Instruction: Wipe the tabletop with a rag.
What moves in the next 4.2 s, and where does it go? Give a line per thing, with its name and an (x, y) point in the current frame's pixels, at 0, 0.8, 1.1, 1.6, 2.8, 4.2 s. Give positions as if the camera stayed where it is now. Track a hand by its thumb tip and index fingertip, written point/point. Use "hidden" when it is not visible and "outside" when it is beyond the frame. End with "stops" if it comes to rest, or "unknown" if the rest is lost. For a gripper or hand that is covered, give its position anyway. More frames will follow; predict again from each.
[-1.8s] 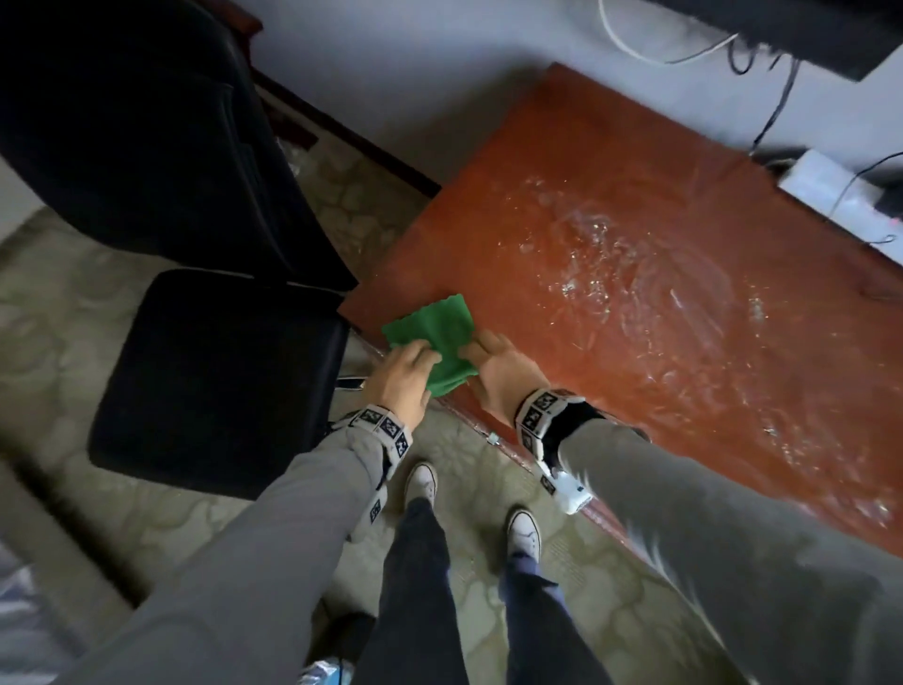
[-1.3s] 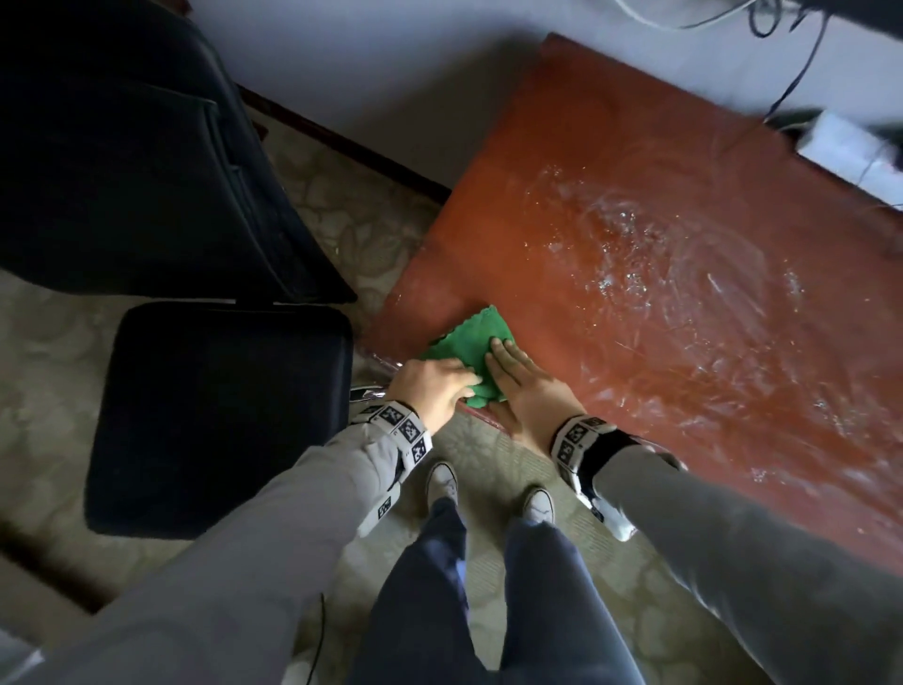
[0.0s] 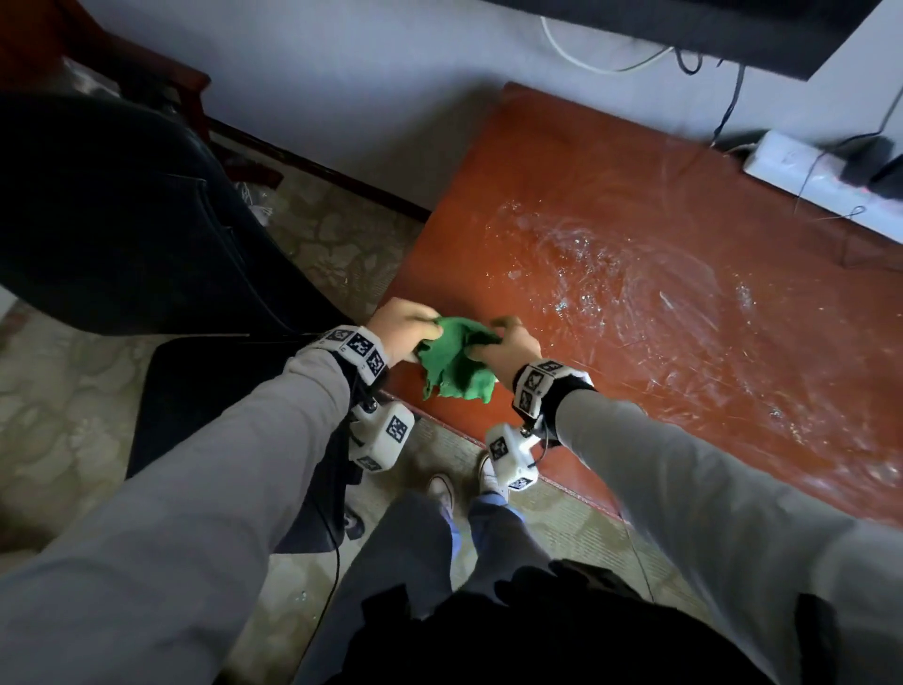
green cleaning rag: (457, 357) (457, 334) (442, 347) (431, 363) (458, 322) (524, 425)
left hand: (438, 334)/(446, 329) (396, 331)/(423, 330) (400, 335)/(392, 325) (398, 344)/(390, 347) (369, 367)/(360, 324) (388, 381)/(392, 321)
right hand: (471, 347)/(491, 324) (509, 386)/(491, 341) (468, 372)/(483, 353) (415, 353)/(388, 328) (421, 347)/(449, 305) (500, 420)/(535, 390)

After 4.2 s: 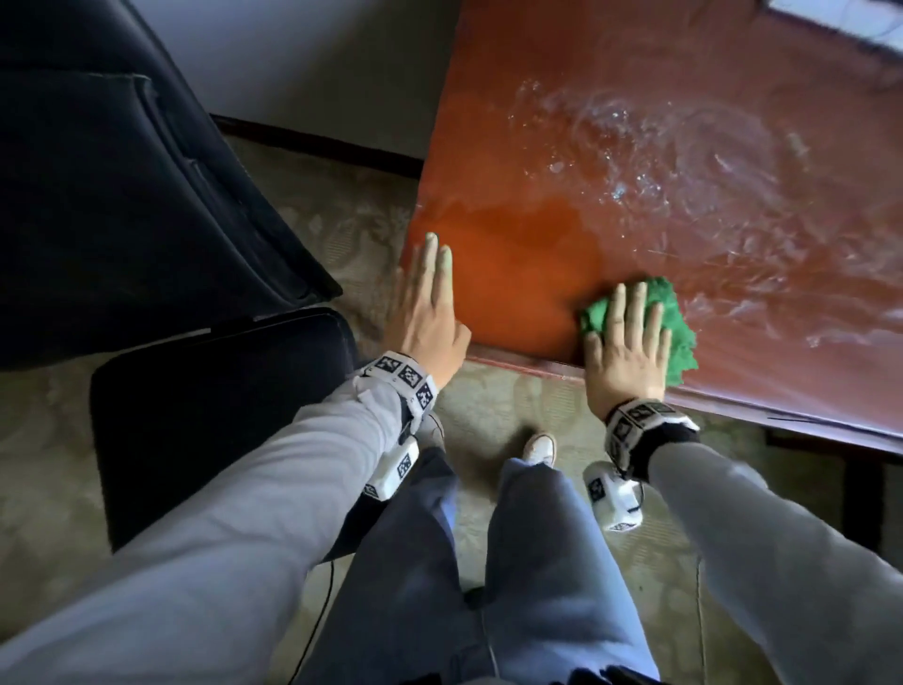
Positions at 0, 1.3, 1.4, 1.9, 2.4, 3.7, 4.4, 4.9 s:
green cleaning rag: (639, 328) outside (846, 398) outside (842, 397) outside outside outside
left hand: (451, 324)/(441, 249) (604, 352)/(576, 305) (606, 352)/(575, 305) (607, 352)/(575, 305) (764, 399)/(738, 343) (842, 481)/(872, 407) outside outside
right hand: (589, 336)/(618, 292) (864, 404)/outside (786, 386)/(831, 357) (891, 424)/outside (799, 417)/(817, 371) outside outside outside

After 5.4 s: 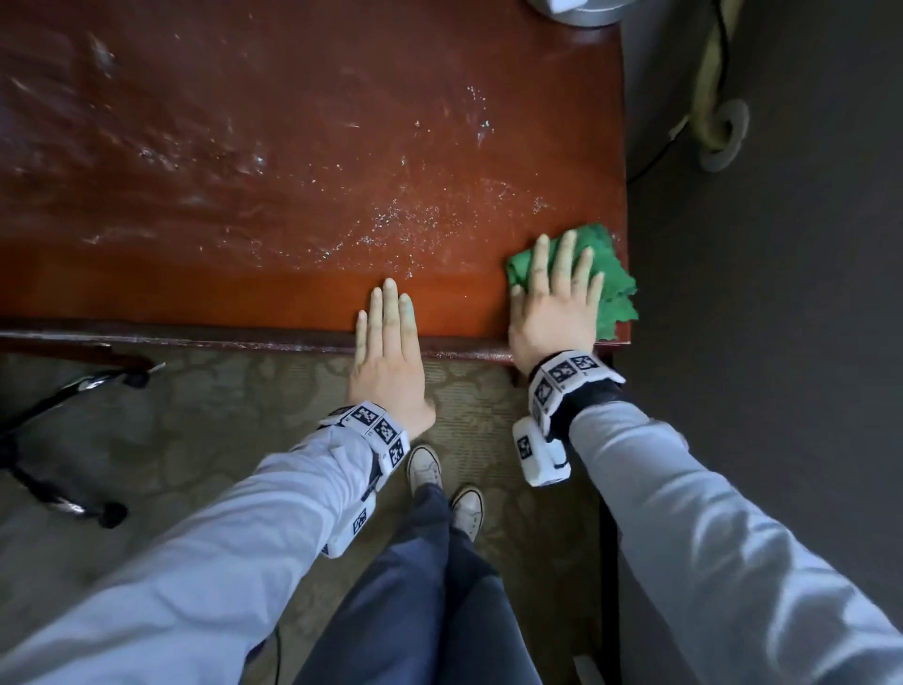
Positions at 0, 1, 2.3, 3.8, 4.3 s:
green cleaning rag: (576, 280) (581, 194) (575, 224) (531, 200) (542, 174)
left hand: (425, 397)/(397, 298) (503, 357)/(486, 253) (491, 352)/(461, 249) (397, 361)/(365, 253) (434, 334)/(400, 233)
right hand: (518, 290)/(544, 242) (532, 224)/(550, 170) (529, 268)/(535, 207) (493, 229)/(495, 173) (503, 209)/(502, 152)

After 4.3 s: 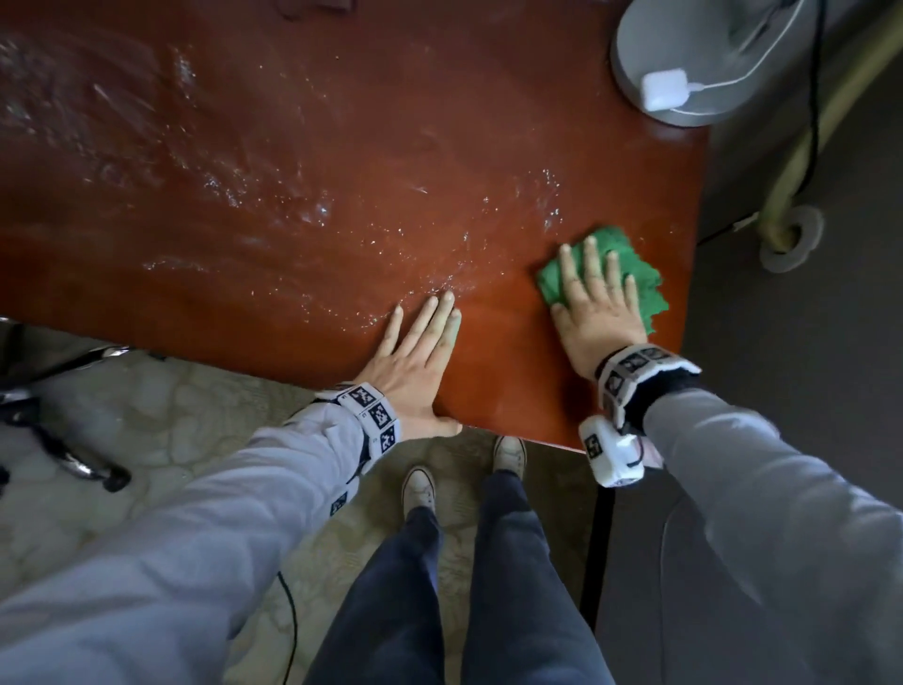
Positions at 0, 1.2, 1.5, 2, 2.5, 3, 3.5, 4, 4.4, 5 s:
green cleaning rag: (605, 280) (673, 203) (611, 239) (561, 277) (546, 271) (552, 269) (655, 199) (681, 168) (650, 196) (611, 306)
left hand: (467, 422)/(451, 312) (534, 284)/(505, 226) (533, 290)/(506, 231) (507, 355)/(483, 298) (492, 363)/(476, 304) (471, 345)/(433, 290) (516, 287)/(483, 230) (519, 283)/(484, 228) (489, 285)/(462, 229) (369, 303)/(370, 244)
right hand: (559, 305)/(568, 248) (617, 234)/(632, 181) (581, 280)/(567, 226) (528, 329)/(511, 274) (513, 314)/(498, 260) (512, 312)/(504, 252) (597, 222)/(611, 167) (633, 200)/(641, 148) (609, 227)/(608, 173) (560, 303)/(593, 260)

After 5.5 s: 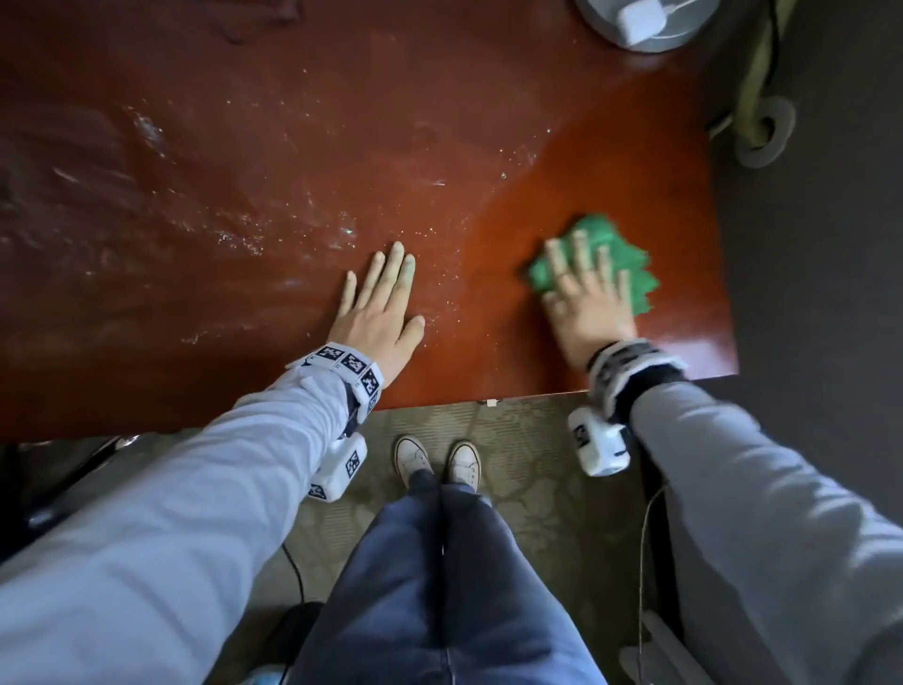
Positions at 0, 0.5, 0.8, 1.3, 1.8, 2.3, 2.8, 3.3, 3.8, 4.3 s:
green cleaning rag: (594, 268) (504, 297) (644, 286) (561, 334) (413, 355) (326, 382) (479, 368) (654, 332) (645, 255) (501, 247)
left hand: (417, 316)/(408, 257) (403, 338)/(401, 280) (397, 344)/(396, 285) (293, 363)/(305, 307) (246, 385)/(259, 327) (245, 391)/(252, 334) (330, 381)/(310, 323) (372, 362)/(344, 309) (362, 342)/(343, 288) (321, 321)/(326, 267)
right hand: (553, 295)/(558, 241) (468, 338)/(458, 286) (581, 289)/(613, 244) (513, 329)/(537, 288) (379, 378)/(382, 325) (287, 422)/(283, 368) (419, 391)/(441, 340) (588, 320)/(626, 282) (588, 256)/(644, 220) (463, 276)/(481, 218)

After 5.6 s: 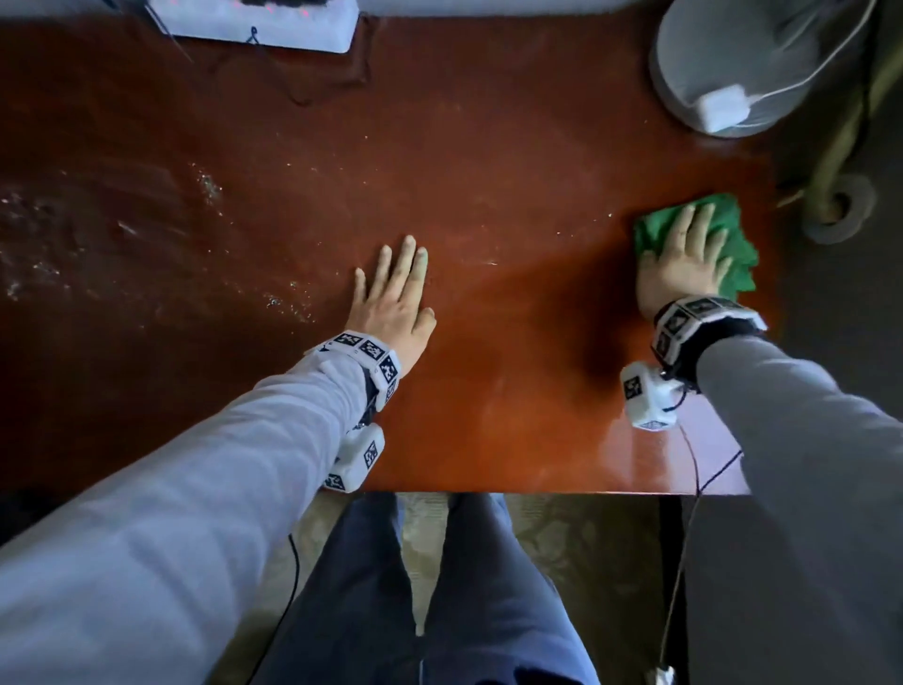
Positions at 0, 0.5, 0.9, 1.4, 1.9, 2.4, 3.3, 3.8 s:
green cleaning rag: (698, 246) (661, 242) (526, 243) (615, 204) (604, 69) (625, 122) (669, 186) (697, 161)
left hand: (426, 309)/(421, 250) (432, 309)/(421, 247) (450, 284)/(436, 228) (461, 257)/(447, 203) (479, 183)/(479, 131) (490, 179)/(480, 129) (530, 226)/(510, 168) (526, 228)/(510, 168)
right hand: (645, 260)/(689, 214) (608, 265)/(649, 214) (491, 287)/(491, 226) (561, 232)/(589, 178) (554, 88)/(589, 40) (579, 144)/(615, 92) (634, 219)/(644, 154) (661, 188)/(676, 131)

